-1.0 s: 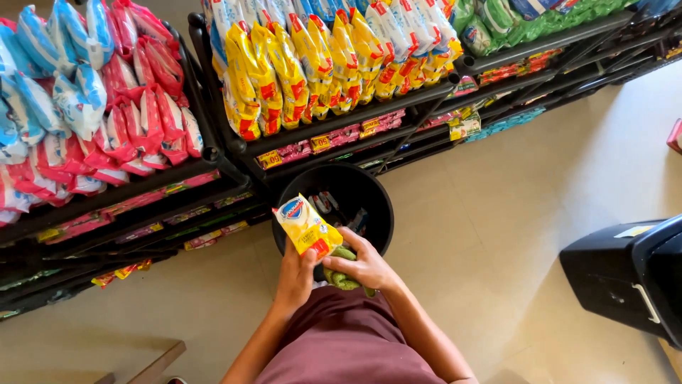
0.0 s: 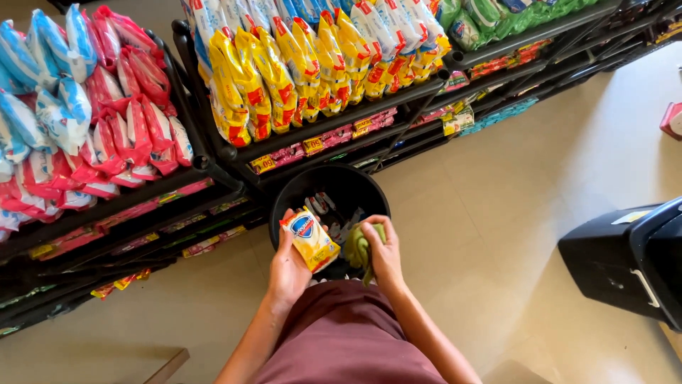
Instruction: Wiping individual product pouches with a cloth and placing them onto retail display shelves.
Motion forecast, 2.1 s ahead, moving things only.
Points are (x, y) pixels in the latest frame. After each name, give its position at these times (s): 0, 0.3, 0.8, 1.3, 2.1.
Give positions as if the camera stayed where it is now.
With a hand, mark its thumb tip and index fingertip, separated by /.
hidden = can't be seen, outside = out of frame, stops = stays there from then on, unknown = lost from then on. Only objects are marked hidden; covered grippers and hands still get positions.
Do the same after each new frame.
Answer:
yellow Safeguard soap pouch: (310, 240) (317, 234) (321, 254) (312, 227) (314, 228)
green cloth: (361, 246) (331, 251) (313, 216) (314, 254) (319, 253)
left hand: (287, 231)/(288, 211) (292, 231)/(312, 220) (294, 230)/(316, 215) (283, 225)/(306, 214) (287, 224)/(306, 211)
right hand: (364, 227)/(363, 221) (307, 266)/(314, 245) (298, 217)/(305, 202) (301, 257)/(300, 242) (304, 254)/(310, 242)

